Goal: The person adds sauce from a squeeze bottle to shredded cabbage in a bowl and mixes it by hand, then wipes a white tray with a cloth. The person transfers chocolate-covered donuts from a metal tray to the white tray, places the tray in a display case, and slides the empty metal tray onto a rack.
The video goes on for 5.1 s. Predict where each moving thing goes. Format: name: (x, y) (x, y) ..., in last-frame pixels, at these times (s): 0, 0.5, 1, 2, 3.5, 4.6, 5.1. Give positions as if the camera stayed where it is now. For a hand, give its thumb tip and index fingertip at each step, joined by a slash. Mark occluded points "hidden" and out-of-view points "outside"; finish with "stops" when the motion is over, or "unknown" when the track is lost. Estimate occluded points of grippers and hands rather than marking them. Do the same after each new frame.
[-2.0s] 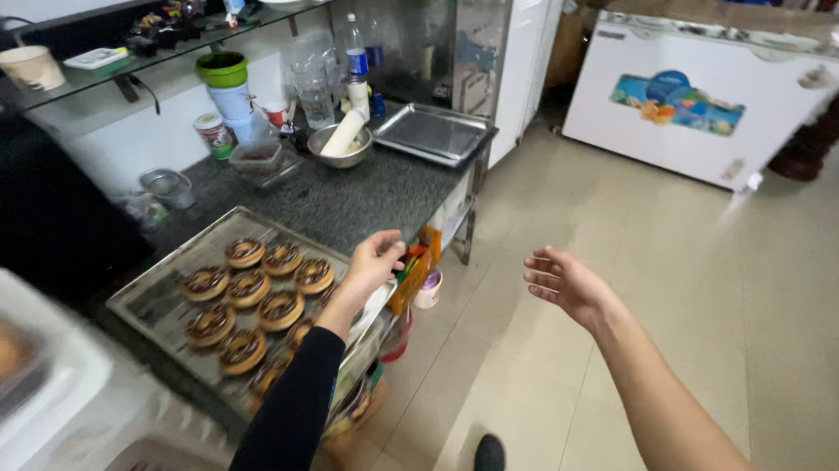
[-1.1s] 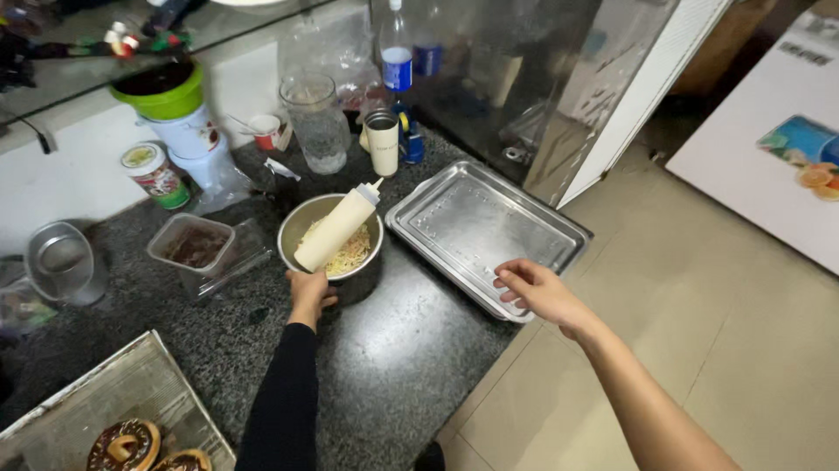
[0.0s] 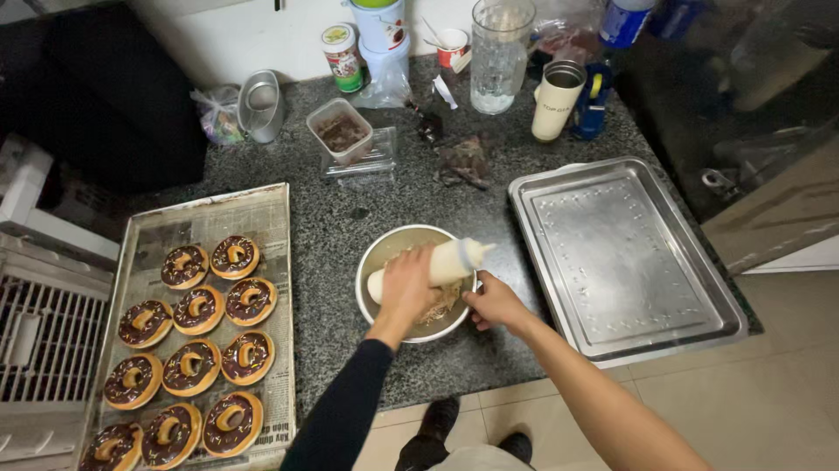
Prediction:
steel bowl of shredded cabbage: (414, 284) (430, 277) (434, 280) outside hidden hidden hidden
squeeze bottle of white sauce: (427, 268) (360, 237) (344, 224) (811, 252) hidden outside outside
left hand: (441, 293)/(431, 245) (376, 246)/(368, 223) (360, 233)/(352, 208) outside unknown
right hand: (464, 295)/(469, 279) (413, 291)/(415, 243) (480, 288)/(499, 272) outside unknown

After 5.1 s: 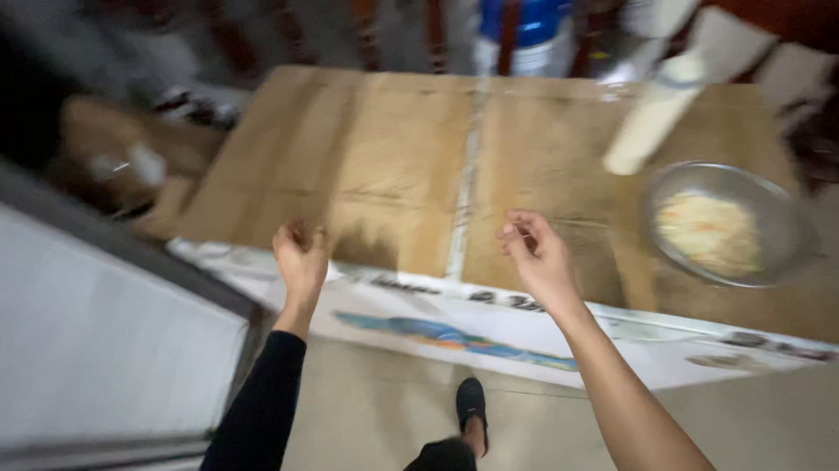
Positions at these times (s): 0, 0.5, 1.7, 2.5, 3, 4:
cardboard-covered chest freezer lid: (347, 170) (336, 166) outside outside stops
lime-green plastic bag of shredded cabbage: hidden hidden (303, 132) (345, 162) (330, 142) outside
left hand: (321, 232)/(302, 229) (300, 258)/(310, 279) (270, 97)/(279, 99) (347, 168)/(336, 176) (328, 146)/(322, 153) outside
right hand: (506, 231)/(508, 220) (473, 256)/(472, 252) outside (408, 61)/(401, 75) (407, 77)/(400, 89) (495, 79)/(486, 81)

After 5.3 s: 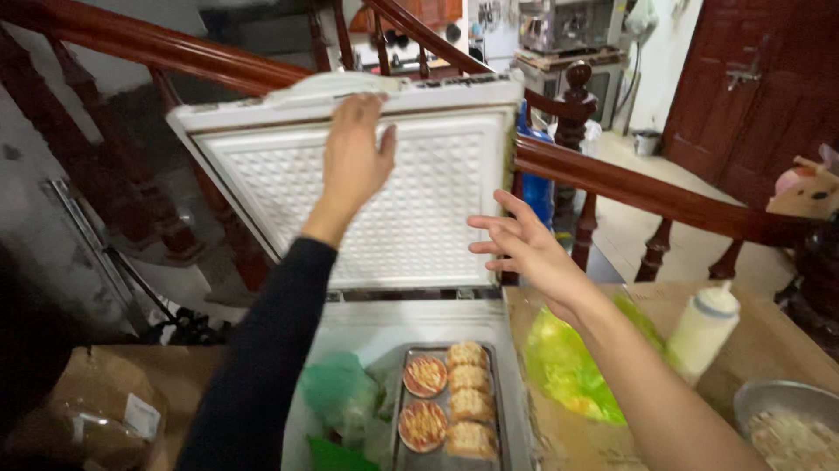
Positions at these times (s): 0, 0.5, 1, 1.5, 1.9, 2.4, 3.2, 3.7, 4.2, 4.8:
cardboard-covered chest freezer lid: (367, 190) (414, 176) (382, 248) (398, 360) outside stops
lime-green plastic bag of shredded cabbage: (583, 360) (583, 360) (583, 360) (583, 360) (583, 360) (566, 439) outside (526, 454) (513, 439) (538, 439)
left hand: (390, 133)/(382, 100) (442, 74)/(417, 48) (388, 247)/(367, 219) (384, 458)/(411, 392) outside/(366, 447) (548, 467)/(553, 432) (458, 434)/(416, 392) (528, 442)/(530, 425) outside/(578, 411) (525, 460)/(568, 408)
right hand: (496, 226)/(501, 195) (571, 248)/(595, 224) (648, 263)/(642, 260) (578, 338)/(571, 335) (563, 397)/(557, 387) outside/(558, 457) (572, 470)/outside outside/(549, 463) outside (622, 458)/(610, 379)

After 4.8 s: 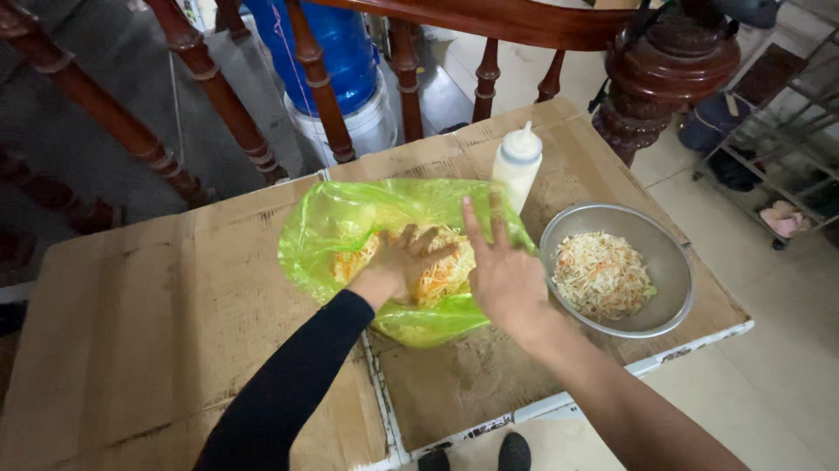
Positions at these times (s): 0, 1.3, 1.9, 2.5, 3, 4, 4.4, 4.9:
lime-green plastic bag of shredded cabbage: (404, 259) (378, 363) (377, 412) (370, 417) (393, 365) (393, 365) (393, 365) (410, 358)
handful of shredded cabbage and carrot: hidden (410, 288) (417, 292) (407, 288) (579, 249) (699, 343) stops
left hand: (410, 298)/(450, 246) (379, 310)/(422, 273) (395, 292)/(416, 243) (380, 283)/(402, 225) (495, 223)/(541, 159) (469, 257)/(488, 238) (346, 231)/(371, 219) (341, 316)/(373, 265)
right hand: (487, 269)/(475, 197) (472, 293)/(451, 216) (483, 285)/(466, 205) (497, 285)/(488, 221) (647, 250)/(645, 218) (545, 238)/(533, 225) (480, 242)/(478, 224) (481, 305)/(483, 253)

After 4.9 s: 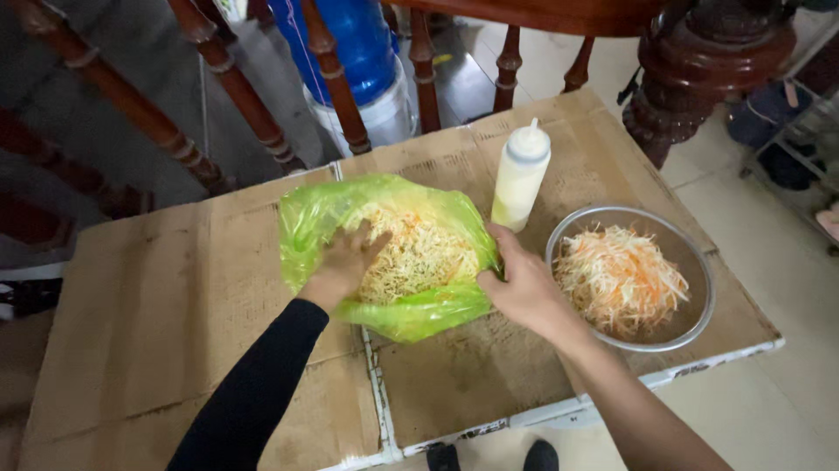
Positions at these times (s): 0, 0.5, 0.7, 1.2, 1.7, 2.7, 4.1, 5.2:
steel bowl of shredded cabbage: (629, 277) (629, 277) (629, 277) (629, 277) (629, 277) (629, 277) (629, 277) (563, 274)
lime-green plastic bag of shredded cabbage: (391, 258) (416, 263) (424, 254) (420, 252) (423, 249) (368, 247) (373, 252) (373, 252)
handful of shredded cabbage and carrot: hidden hidden hidden (453, 237) (456, 272) (413, 260) (350, 225) (566, 265)
left hand: (357, 275)/(390, 231) (449, 255)/(451, 240) (475, 280)/(473, 260) (437, 244)/(429, 230) (435, 295)/(441, 246) (398, 268)/(424, 230) (362, 208)/(405, 131) (539, 295)/(576, 240)
right hand: (483, 270)/(490, 223) (524, 286)/(522, 230) (528, 287)/(527, 236) (502, 276)/(505, 220) (506, 313)/(486, 233) (417, 212)/(407, 134) (498, 157)/(478, 135) (588, 274)/(599, 247)

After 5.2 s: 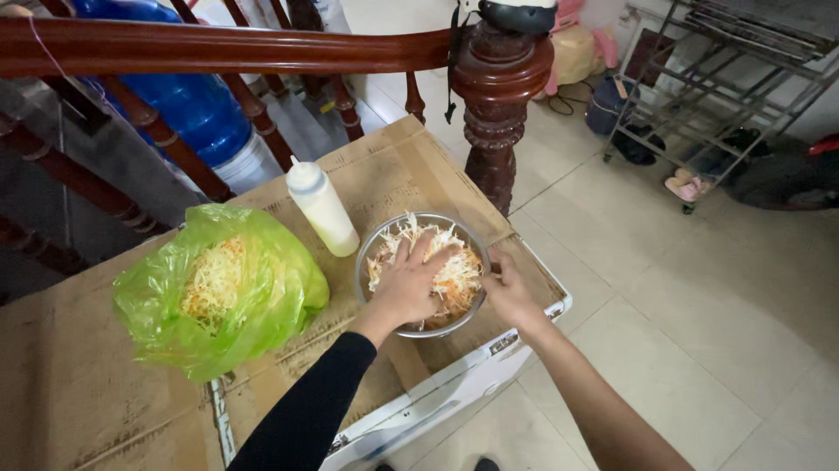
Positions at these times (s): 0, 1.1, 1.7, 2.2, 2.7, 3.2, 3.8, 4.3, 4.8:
steel bowl of shredded cabbage: (423, 275) (422, 269) (422, 269) (422, 269) (422, 269) (422, 269) (422, 269) (474, 306) (560, 330)
squeeze bottle of white sauce: (323, 208) (323, 208) (323, 208) (323, 208) (323, 208) (337, 246) (390, 219) (596, 360) outside
lime-green plastic bag of shredded cabbage: (220, 290) (220, 290) (220, 290) (213, 295) (269, 291) (277, 263) (194, 301) stops
left hand: (439, 304)/(456, 246) (411, 184)/(422, 175) (247, 310)/(268, 285) (278, 313)/(315, 277) (305, 330)/(273, 276) (310, 295)/(298, 249) (336, 274)/(330, 253) (451, 326)/(456, 306) (502, 326)/(499, 300)
right hand: (482, 275)/(489, 249) (487, 203)/(484, 189) (314, 281)/(289, 250) (351, 267)/(346, 237) (351, 279)/(374, 259) (365, 246)/(408, 211) (427, 192)/(469, 164) (660, 269)/(755, 225) outside

